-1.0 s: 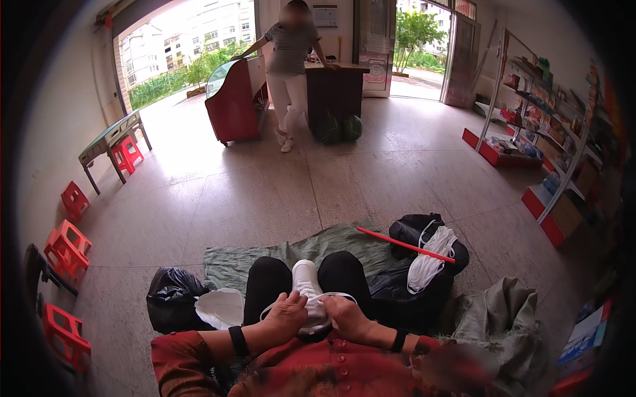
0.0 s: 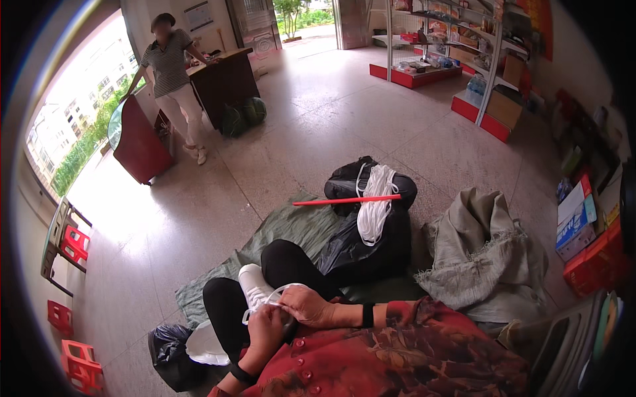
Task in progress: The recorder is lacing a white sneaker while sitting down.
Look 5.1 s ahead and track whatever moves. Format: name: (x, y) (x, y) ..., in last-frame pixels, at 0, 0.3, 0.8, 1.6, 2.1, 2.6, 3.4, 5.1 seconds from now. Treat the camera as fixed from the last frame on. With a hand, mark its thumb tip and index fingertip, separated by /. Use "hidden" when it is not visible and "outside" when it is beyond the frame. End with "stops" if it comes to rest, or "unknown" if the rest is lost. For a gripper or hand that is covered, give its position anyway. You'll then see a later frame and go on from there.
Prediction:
white shoelace: (270, 296) (266, 301) (258, 306) (268, 326) (271, 315) (273, 313) (244, 318) (264, 302)
left hand: (278, 310)/(277, 309) (278, 311)/(276, 314) (292, 333)/(295, 337) (257, 315)/(255, 318) (264, 310)/(258, 306) (255, 294)/(255, 293) (275, 293)/(271, 294) (269, 320)/(269, 312)
right hand: (283, 310)/(281, 305) (286, 312)/(281, 307) (289, 320)/(271, 308) (285, 334)/(293, 331) (302, 306)/(318, 314) (306, 313)/(316, 310) (241, 359)/(257, 354) (267, 284)/(270, 294)

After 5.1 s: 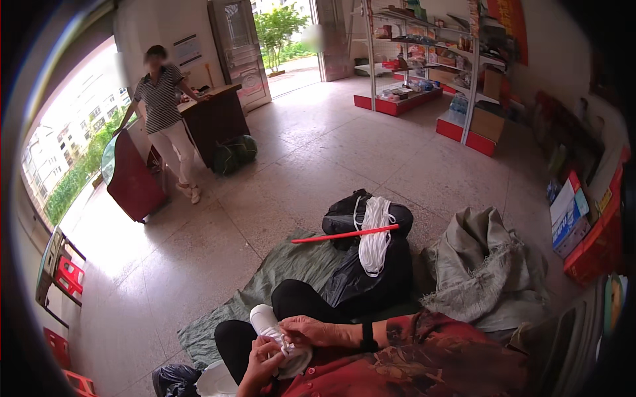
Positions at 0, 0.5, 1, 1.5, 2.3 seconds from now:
white shoelace: (282, 341) (272, 339) (263, 343) stops
white molded shoe insert: (216, 381) (216, 381) (216, 381) (212, 389) (173, 386)
left hand: (285, 357)/(284, 350) (257, 323)/(251, 323) outside (232, 389)/outside outside
right hand: (280, 323)/(285, 333) (278, 356)/(274, 353) (291, 350)/(288, 348) (315, 342)/(312, 342) (289, 380)/(284, 376)

